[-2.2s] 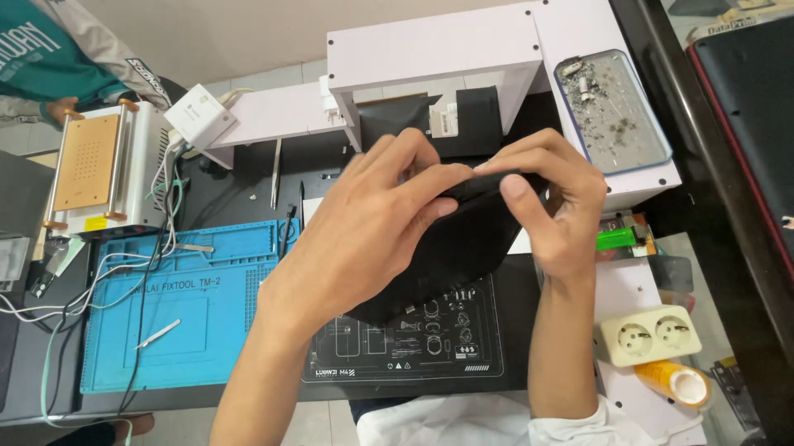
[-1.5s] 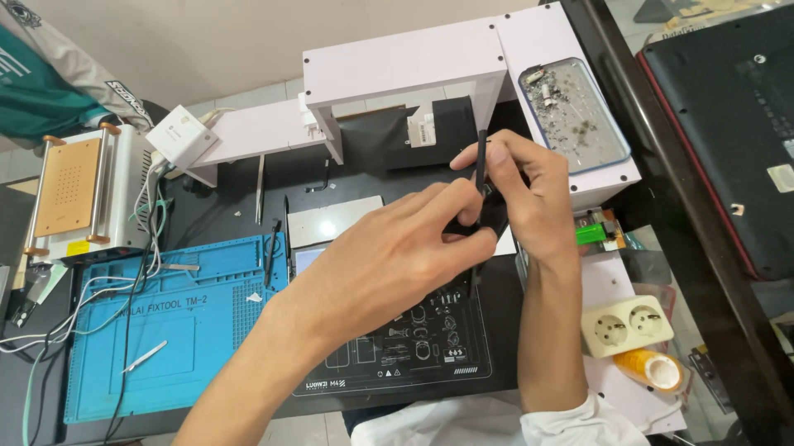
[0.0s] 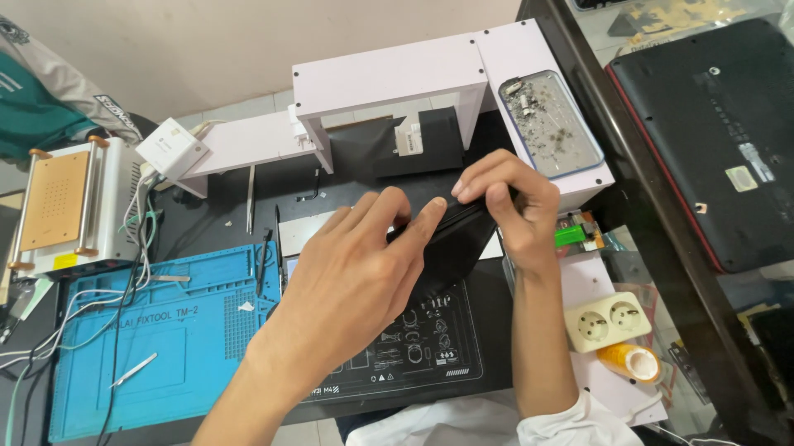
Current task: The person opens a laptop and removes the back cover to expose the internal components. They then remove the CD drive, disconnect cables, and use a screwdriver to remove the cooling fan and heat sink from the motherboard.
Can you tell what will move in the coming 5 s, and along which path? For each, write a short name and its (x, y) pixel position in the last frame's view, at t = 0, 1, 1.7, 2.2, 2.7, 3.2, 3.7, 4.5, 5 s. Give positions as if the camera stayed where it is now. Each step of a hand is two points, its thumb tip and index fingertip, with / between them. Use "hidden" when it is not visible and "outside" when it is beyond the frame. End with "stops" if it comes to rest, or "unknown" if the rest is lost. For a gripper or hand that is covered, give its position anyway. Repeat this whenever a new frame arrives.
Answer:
black Acer laptop: (444, 248) (402, 266) (405, 260) (414, 251) (412, 255) (424, 250) (422, 256) (411, 257) (403, 246)
left hand: (416, 258)/(437, 203) (357, 290)/(343, 236) (368, 295)/(367, 249) (367, 280)/(367, 233) (371, 283)/(355, 263) (411, 254)/(387, 228) (402, 261)/(379, 243) (399, 264)/(387, 237) (382, 224)/(365, 198)
right hand: (487, 185)/(471, 196) (472, 210)/(468, 203) (474, 211)/(473, 208) (445, 225)/(455, 198) (454, 235)/(462, 205) (446, 235)/(454, 192) (444, 238)/(456, 197) (411, 264)/(425, 213) (434, 183)/(479, 133)

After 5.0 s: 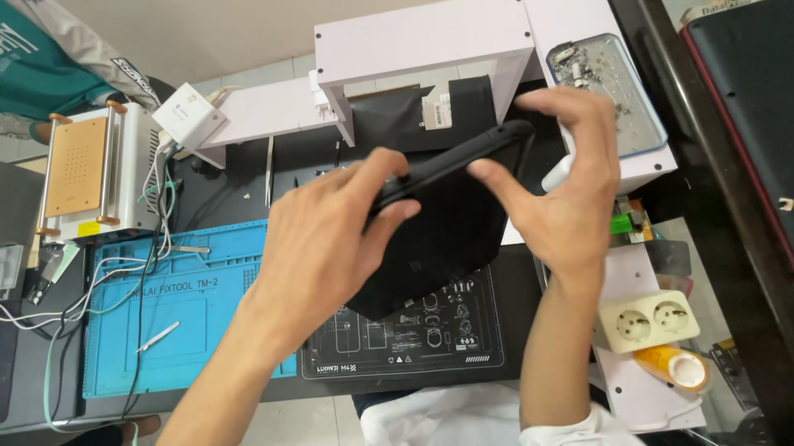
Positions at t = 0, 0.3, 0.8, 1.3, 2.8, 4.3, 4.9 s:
black Acer laptop: (434, 229) (423, 228) (372, 279) (385, 289) (406, 283) (404, 299) (405, 301)
left hand: (413, 204)/(394, 174) (396, 201)/(374, 175) (281, 263)/(269, 261) (295, 267)/(290, 278) (304, 260)/(309, 273) (341, 317)/(342, 289) (347, 334)/(351, 286)
right hand: (472, 160)/(531, 102) (460, 200)/(471, 155) (357, 227)/(369, 185) (336, 240)/(353, 214) (332, 236)/(360, 223) (396, 217)/(414, 199) (398, 208)/(405, 198)

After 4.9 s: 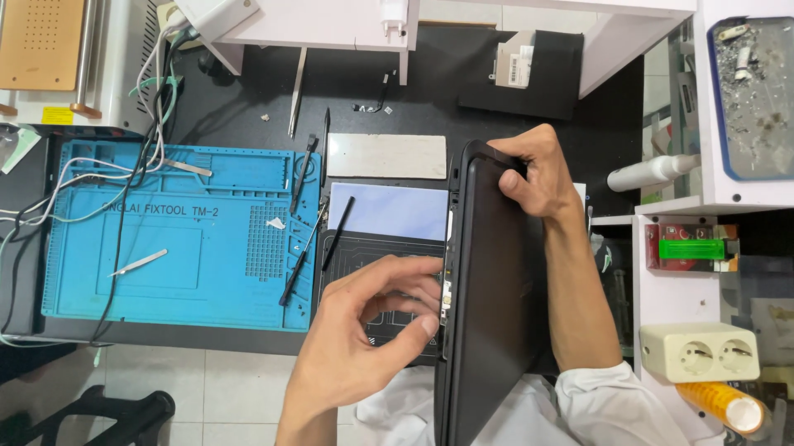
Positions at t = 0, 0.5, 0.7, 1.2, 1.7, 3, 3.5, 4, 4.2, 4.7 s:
black Acer laptop: (490, 291) (501, 289) (491, 278) (459, 248) (451, 247) (475, 286) (461, 301) (455, 308) (461, 293) (466, 238)
left hand: (427, 322)/(437, 266) (448, 330)/(459, 262) (430, 329)/(425, 290) (352, 270)/(328, 249) (352, 254)/(343, 246) (351, 249)/(348, 238) (356, 284)/(354, 256) (350, 290)/(360, 267) (354, 276)/(372, 250) (353, 237)/(385, 205)
right hand: (500, 178)/(485, 163) (522, 160)/(499, 164) (502, 156)/(491, 157) (390, 172)/(422, 164) (385, 169)/(416, 169) (395, 331)/(407, 331) (522, 289)/(546, 261) (534, 276)/(562, 262) (550, 264)/(573, 251) (563, 205)/(582, 191)

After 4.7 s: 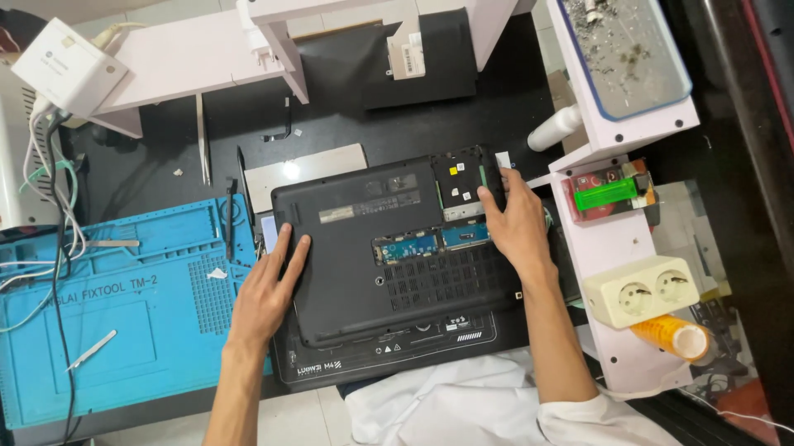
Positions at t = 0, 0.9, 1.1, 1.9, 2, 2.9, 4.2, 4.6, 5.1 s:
black Acer laptop: (397, 245) (394, 228) (391, 226) (383, 234) (385, 235) (385, 236) (378, 225) stops
left hand: (285, 274)/(304, 236) (295, 239)/(269, 212) (289, 239)/(268, 213) (281, 247)/(254, 218) (279, 246)/(252, 217) (192, 254)/(250, 210) (238, 207)/(258, 189) (275, 205)/(260, 186) (299, 197)/(260, 190)
right hand: (485, 187)/(502, 168) (487, 184)/(503, 161) (491, 189)/(509, 159) (488, 195)/(506, 160) (489, 196)/(507, 161) (485, 180)/(495, 153) (462, 174)/(477, 147) (458, 174)/(471, 146) (456, 171)/(470, 145)

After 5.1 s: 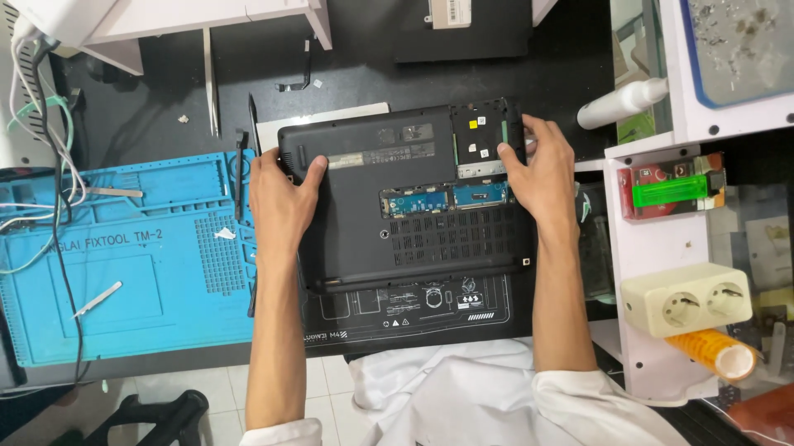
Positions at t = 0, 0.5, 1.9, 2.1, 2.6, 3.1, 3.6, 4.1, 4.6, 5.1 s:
left hand: (320, 161)/(276, 149) (326, 153)/(281, 145) (450, 177)/(437, 141) (464, 150)/(447, 105) (462, 149)/(440, 101) (462, 150)/(431, 96) (479, 116)/(471, 101) (543, 113)/(515, 77) (525, 99)/(514, 67) (479, 203)/(501, 179)
right hand: (502, 145)/(522, 115) (497, 169)/(514, 125) (481, 195)/(480, 181) (477, 197)/(477, 178) (475, 196)/(480, 174) (476, 197)/(477, 178) (483, 193)/(479, 176) (468, 187)/(470, 176) (502, 190)/(485, 173) (531, 213)/(547, 200)

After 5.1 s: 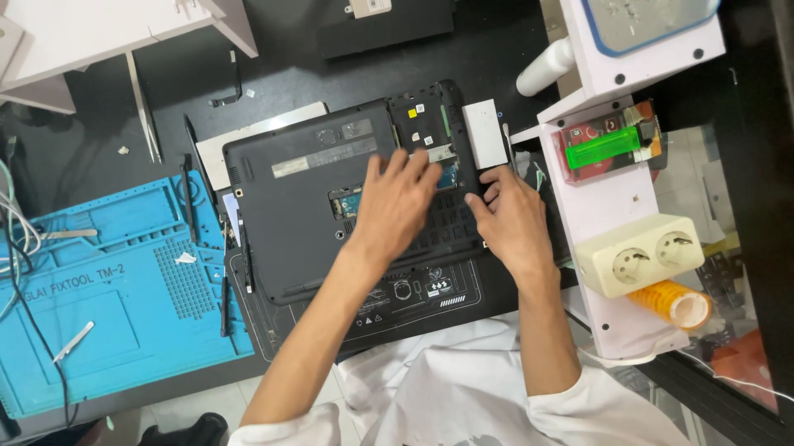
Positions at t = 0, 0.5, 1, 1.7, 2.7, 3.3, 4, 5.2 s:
left hand: (416, 196)/(431, 169) (481, 274)/(453, 196) (469, 272)/(460, 193) (481, 254)/(494, 207) (469, 266)/(475, 226) (396, 290)/(415, 240) (338, 295)/(368, 237) (404, 288)/(405, 224)
right hand: (470, 198)/(485, 182) (492, 181)/(494, 168) (489, 175)/(493, 168) (525, 173)/(497, 172) (519, 179)/(494, 174) (450, 240)/(475, 184) (452, 272)/(396, 220) (466, 253)/(475, 194)

